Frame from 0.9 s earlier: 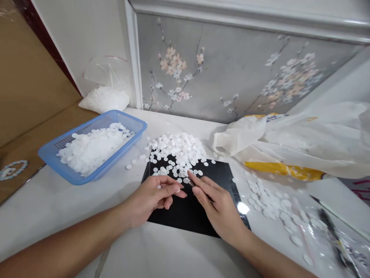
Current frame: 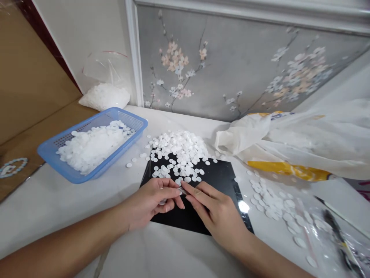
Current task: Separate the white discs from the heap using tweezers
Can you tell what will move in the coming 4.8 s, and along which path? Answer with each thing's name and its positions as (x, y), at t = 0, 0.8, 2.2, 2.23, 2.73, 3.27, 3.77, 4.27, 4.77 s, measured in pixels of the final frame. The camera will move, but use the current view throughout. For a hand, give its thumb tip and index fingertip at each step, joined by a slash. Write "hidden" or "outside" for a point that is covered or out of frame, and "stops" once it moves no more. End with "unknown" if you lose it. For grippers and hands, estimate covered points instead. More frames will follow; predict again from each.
small metal tweezer-style snips: (187, 193) (185, 196) hidden hidden (174, 246) (207, 176) (207, 176) (212, 174) (218, 168)
left hand: (184, 189)/(177, 192) (183, 195)/(176, 196) (144, 143)/(142, 152) (134, 137)/(133, 145) (109, 137)/(107, 142) (130, 163)/(141, 159) (131, 159)/(139, 155) (151, 153)/(149, 145) (199, 153)/(191, 142)
right hand: (192, 196)/(181, 182) (192, 198)/(179, 187) (192, 205)/(174, 193) (188, 212)/(170, 198) (180, 239)/(172, 246) (201, 172)/(195, 170) (202, 172)/(195, 172) (207, 171)/(200, 171) (213, 166)/(206, 167)

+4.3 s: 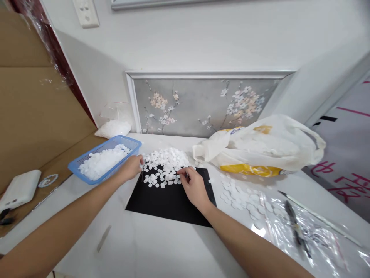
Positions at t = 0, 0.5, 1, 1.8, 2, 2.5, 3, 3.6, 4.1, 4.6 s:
small metal tweezer-style snips: (186, 176) (190, 171) (190, 171) (185, 201) (191, 204) (195, 206) (200, 203) (191, 204) (194, 199) (194, 201)
left hand: (147, 166)/(146, 161) (181, 164)/(177, 156) (177, 174)/(177, 173) (170, 209)/(178, 183) (169, 208)/(175, 180) (172, 202)/(183, 189) (174, 198)/(177, 200) (175, 195)/(174, 202) (174, 193)/(173, 198) (171, 185)/(172, 191)
right hand: (182, 174)/(178, 175) (186, 170)/(182, 171) (187, 169)/(182, 170) (178, 197)/(174, 197) (181, 204)/(181, 206) (188, 207)/(186, 206) (191, 205)/(191, 209) (181, 206)/(182, 205) (191, 200)/(190, 203) (187, 204)/(188, 206)

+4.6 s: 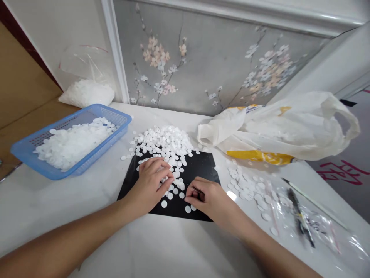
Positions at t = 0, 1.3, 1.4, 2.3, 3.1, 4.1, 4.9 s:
small metal tweezer-style snips: (198, 195) (198, 200) (193, 202) (183, 195) (186, 197) (184, 193) (182, 187)
left hand: (171, 177)/(172, 183) (183, 191)/(181, 194) (179, 183)/(175, 182) (164, 193)/(160, 200) (158, 186)/(164, 194) (158, 198)/(153, 198) (160, 184)/(163, 188)
right hand: (189, 197)/(192, 201) (192, 205)/(193, 207) (191, 207)/(192, 210) (178, 196)/(181, 204) (179, 203)/(182, 204) (177, 195)/(177, 200) (174, 194)/(177, 197)

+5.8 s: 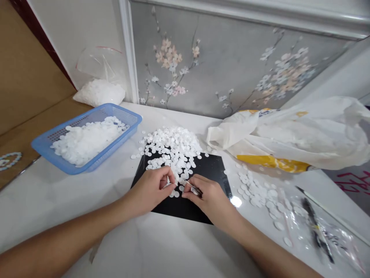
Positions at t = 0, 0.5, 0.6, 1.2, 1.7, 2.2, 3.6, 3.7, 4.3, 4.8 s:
small metal tweezer-style snips: (194, 188) (205, 189) (201, 195) (202, 184) (200, 194) (200, 203) (203, 196) (203, 201) (189, 188) (187, 196)
left hand: (173, 185)/(171, 188) (176, 182)/(174, 188) (174, 183)/(175, 188) (173, 190)/(173, 194) (177, 194)/(171, 196) (180, 192)/(181, 198) (188, 206)/(184, 200) (191, 205)/(183, 208) (184, 188)/(182, 190) (183, 193)/(182, 196)
right hand: (187, 193)/(188, 197) (193, 192)/(192, 196) (189, 199)/(190, 200) (194, 184)/(190, 185) (189, 197)/(186, 202) (201, 215)/(204, 219) (186, 198)/(191, 207) (185, 199)/(193, 210) (194, 192)/(183, 176) (194, 199)/(184, 183)

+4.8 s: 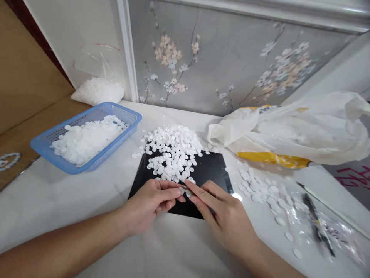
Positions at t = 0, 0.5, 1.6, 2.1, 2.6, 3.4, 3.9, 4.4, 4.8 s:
small metal tweezer-style snips: (188, 193) (188, 194) (199, 194) (205, 186) (198, 201) (187, 193) (186, 194) stops
left hand: (185, 190)/(184, 194) (186, 191)/(184, 198) (169, 178)/(164, 184) (176, 175)/(173, 196) (186, 188)/(185, 199) (185, 191)/(183, 195) (186, 193)/(185, 198) (186, 194)/(184, 199) (187, 196)/(183, 200)
right hand: (195, 196)/(185, 181) (195, 198)/(184, 185) (190, 194)/(188, 196) (186, 185)/(181, 187) (196, 193)/(187, 200) (193, 197)/(181, 182) (193, 198)/(181, 186) stops

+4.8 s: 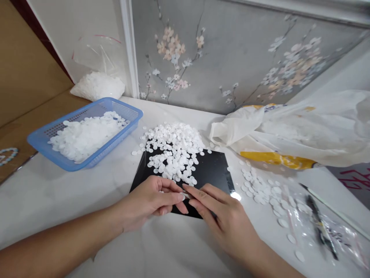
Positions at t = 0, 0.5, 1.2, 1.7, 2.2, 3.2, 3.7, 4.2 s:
small metal tweezer-style snips: (188, 196) (194, 227) (191, 210) (188, 195) (204, 192) (202, 193) (194, 197) (193, 195)
left hand: (188, 196)/(184, 200) (164, 157)/(159, 171) (161, 191)/(163, 191) (164, 185)/(163, 190) (178, 195)/(177, 203) (173, 192)/(172, 197) (173, 177)/(178, 185) (180, 185)/(179, 190)
right hand: (194, 199)/(182, 186) (190, 217)/(185, 228) (195, 201)/(186, 209) (183, 194)/(183, 198) (195, 193)/(195, 198) (193, 192)/(190, 196) (187, 197)/(187, 200) (190, 198)/(190, 202)

